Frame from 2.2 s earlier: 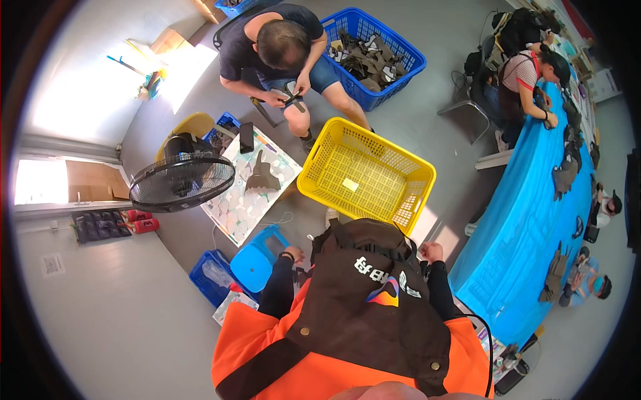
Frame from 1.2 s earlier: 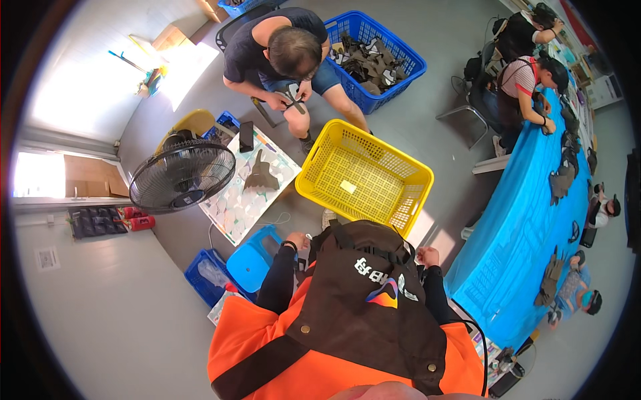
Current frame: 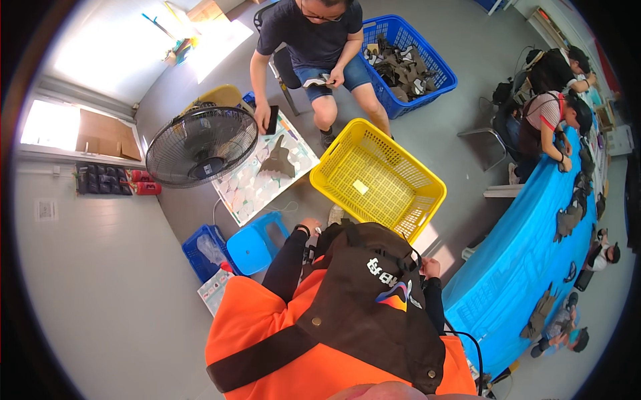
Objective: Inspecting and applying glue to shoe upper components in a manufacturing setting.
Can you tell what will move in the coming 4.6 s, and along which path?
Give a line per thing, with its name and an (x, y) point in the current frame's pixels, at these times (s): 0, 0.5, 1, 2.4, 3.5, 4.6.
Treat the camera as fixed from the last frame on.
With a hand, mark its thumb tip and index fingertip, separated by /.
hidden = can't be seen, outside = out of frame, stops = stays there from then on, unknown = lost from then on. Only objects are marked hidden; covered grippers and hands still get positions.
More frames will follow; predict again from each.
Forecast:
left hand: (316, 235)/(317, 229) (318, 236)/(318, 230) (317, 231)/(316, 228) (323, 222)/(322, 221) (324, 222)/(323, 217) (338, 187)/(337, 187)
right hand: (422, 257)/(420, 260) (423, 255)/(422, 258) (418, 255)/(419, 256) (424, 253)/(423, 253) (409, 257)/(410, 258) (403, 273)/(397, 278)

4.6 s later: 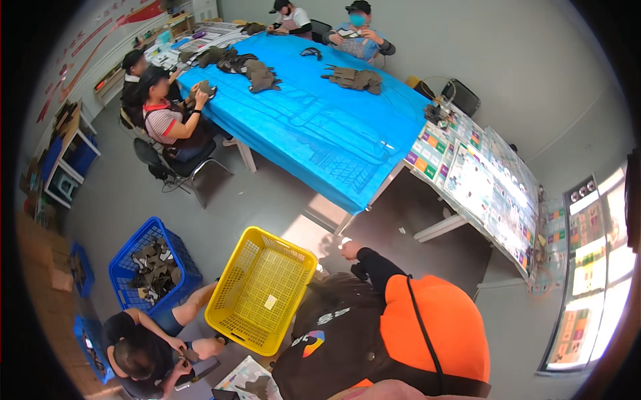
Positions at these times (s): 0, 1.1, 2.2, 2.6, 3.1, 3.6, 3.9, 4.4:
brown shoe upper piece: hidden hidden (489, 198) (519, 236) (525, 244) (509, 235) (501, 246) (491, 250)
left hand: (273, 325)/(275, 325) (377, 121)/(375, 128) (487, 200)/(484, 202) (524, 220)/(519, 227) (527, 237)/(526, 236) (508, 244)/(507, 240) (501, 254)/(501, 254) (494, 261)/(493, 259)
right hand: (343, 251)/(350, 255) (471, 231)/(468, 234) (486, 212)/(491, 204) (519, 251)/(520, 250) (520, 260)/(521, 256) (513, 246)/(513, 244) (508, 255)/(507, 256) (510, 263)/(511, 261)

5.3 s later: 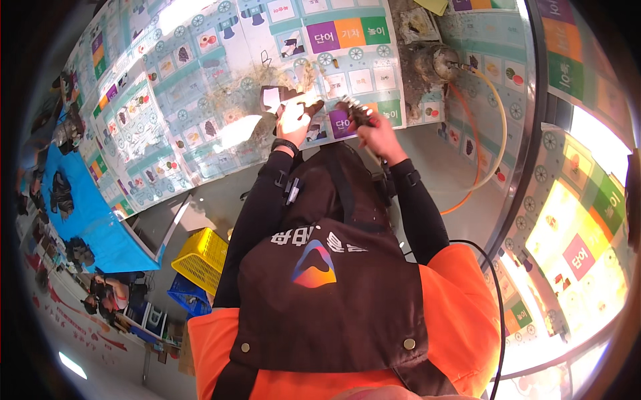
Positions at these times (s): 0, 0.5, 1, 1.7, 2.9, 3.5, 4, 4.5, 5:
brown shoe upper piece: (286, 102) (281, 102) (281, 102) (282, 101) (282, 103) (282, 102) (274, 136) (256, 190) (240, 240)
glue spray gun with hoses: (359, 114) (337, 123) (339, 119) (340, 121) (339, 118) (359, 102) (377, 77) stops
left hand: (303, 114)/(304, 109) (304, 111)/(303, 106) (304, 112)/(302, 107) (299, 110)/(296, 105) (300, 109)/(297, 102) (299, 110)/(302, 100) (272, 138)/(270, 122) (248, 188)/(234, 169) (226, 235)/(210, 217)
right hand: (359, 125)/(357, 116) (340, 136)/(337, 126) (342, 132)/(340, 125) (341, 135)/(335, 126) (339, 132)/(335, 125) (357, 119)/(358, 108) (319, 138)/(314, 118) (299, 191)/(311, 177) (273, 242)/(291, 229)

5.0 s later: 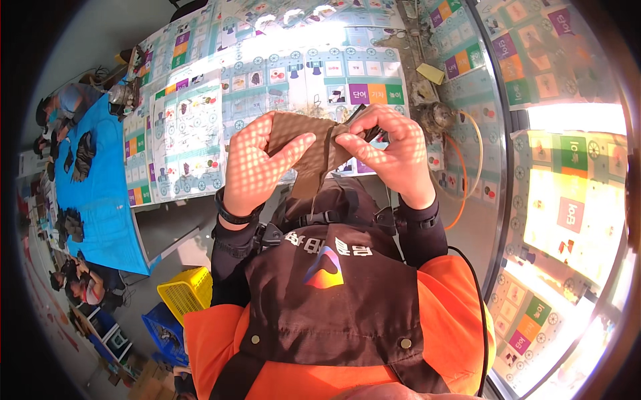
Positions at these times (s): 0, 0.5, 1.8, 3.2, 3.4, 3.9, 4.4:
brown shoe upper piece: (316, 143) (310, 147) (291, 137) (234, 159) (228, 174) (188, 235) (201, 261)
left hand: (305, 139)/(301, 124) (301, 143)/(298, 125) (309, 154)/(288, 117) (257, 178)/(248, 159) (250, 189)/(240, 172) (195, 240)/(189, 231) (213, 267)/(197, 258)
right hand: (342, 141)/(357, 134) (337, 146)/(353, 137) (317, 138)/(333, 132) (252, 156)/(267, 147) (243, 165)/(256, 158) (230, 172)/(229, 157) (385, 122)/(390, 120)

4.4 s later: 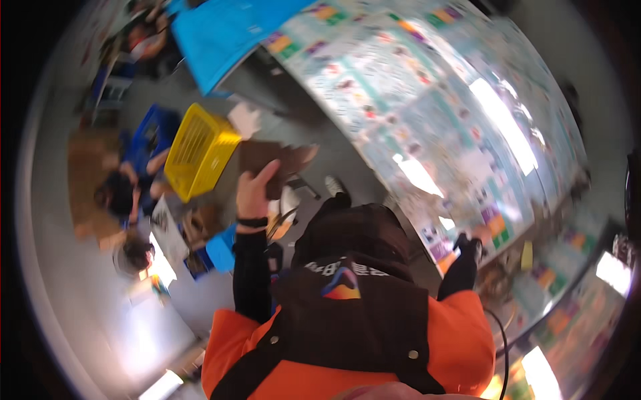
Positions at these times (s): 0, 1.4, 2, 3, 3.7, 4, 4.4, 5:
brown shoe upper piece: (272, 163) (147, 149) (151, 180) (152, 194) (152, 195) (152, 195) (151, 193) (155, 187)
left hand: (276, 179)/(273, 157) (148, 146)/(149, 145) (147, 181)/(150, 182) (151, 193)/(155, 191) stops
right hand: (469, 230)/(473, 232) (144, 140)/(146, 138) (139, 169)/(137, 171) (151, 190)/(148, 192) (150, 190)/(147, 192) (150, 191)/(147, 193) (150, 185)/(146, 186) (128, 177)/(123, 181)

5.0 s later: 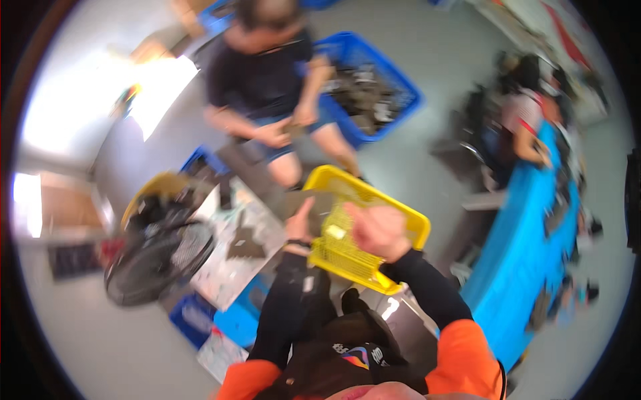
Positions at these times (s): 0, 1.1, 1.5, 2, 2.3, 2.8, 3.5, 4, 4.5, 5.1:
brown shoe upper piece: (311, 207) (423, 265) (456, 317) (425, 329) (399, 302) (359, 294) (358, 306) (354, 306) (360, 304) (371, 310)
left hand: (302, 205)/(302, 201) (429, 259)/(429, 253) (460, 319)/(466, 300) (431, 328)/(437, 312) (401, 301)/(397, 281) (357, 294)/(356, 281) (353, 305)/(354, 291) (349, 307)/(351, 293) (354, 305)/(355, 291) (370, 311)/(371, 297)
right hand: (357, 217)/(348, 204) (530, 336)/(550, 344) (473, 326)/(478, 313) (449, 329)/(452, 323) (452, 333)/(457, 339) (425, 305)/(425, 298) (442, 352)/(429, 364) (436, 351)/(433, 360) (427, 303)/(420, 303) (410, 305)/(411, 297)

